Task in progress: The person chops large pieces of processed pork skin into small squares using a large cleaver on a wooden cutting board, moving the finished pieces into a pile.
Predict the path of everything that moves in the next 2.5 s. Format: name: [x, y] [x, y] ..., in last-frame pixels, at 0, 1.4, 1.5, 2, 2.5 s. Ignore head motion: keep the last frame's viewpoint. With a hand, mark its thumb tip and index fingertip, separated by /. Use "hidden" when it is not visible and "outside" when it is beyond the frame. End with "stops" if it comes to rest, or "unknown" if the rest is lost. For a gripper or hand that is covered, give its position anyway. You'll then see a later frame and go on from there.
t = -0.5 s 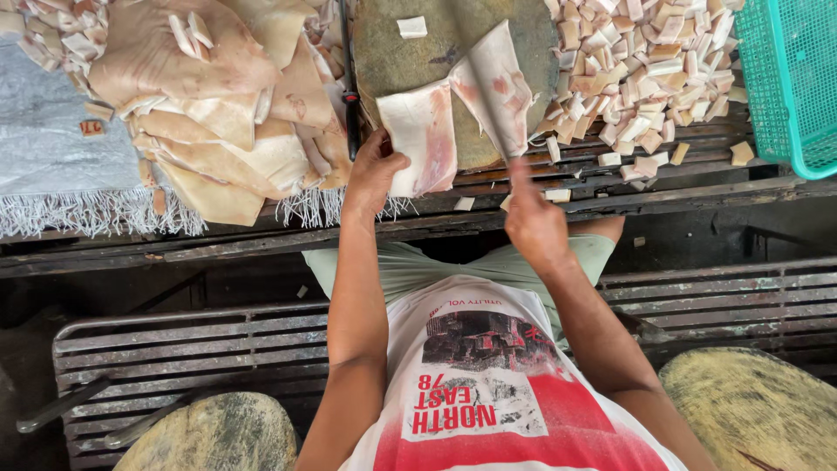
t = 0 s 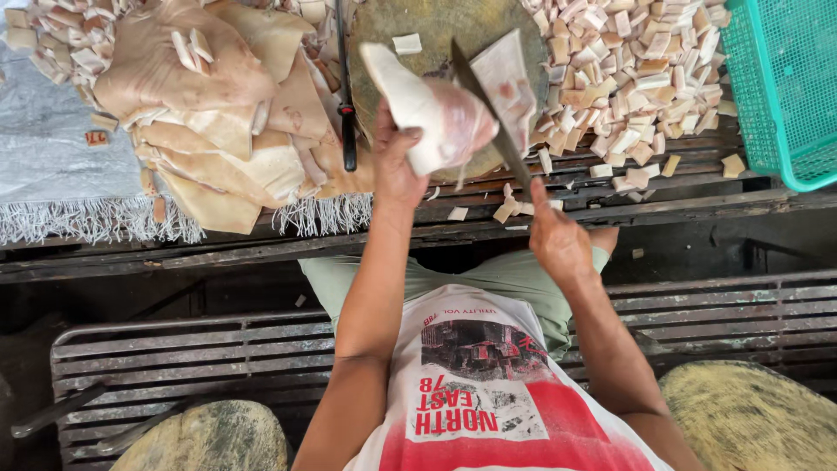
large cleaver: [492, 115] [714, 115] [731, 152] [505, 97] [473, 102]
rectangular pork skin piece: [434, 115] [441, 135] [438, 137] [441, 141] [443, 133]
left hand: [423, 142]/[412, 100] [422, 151]/[406, 134] [422, 151]/[405, 135] [428, 154]/[411, 138] [426, 160]/[402, 139]
right hand: [539, 217]/[542, 178] [615, 216]/[670, 194] [586, 211]/[632, 200] [535, 213]/[542, 170] [523, 213]/[528, 172]

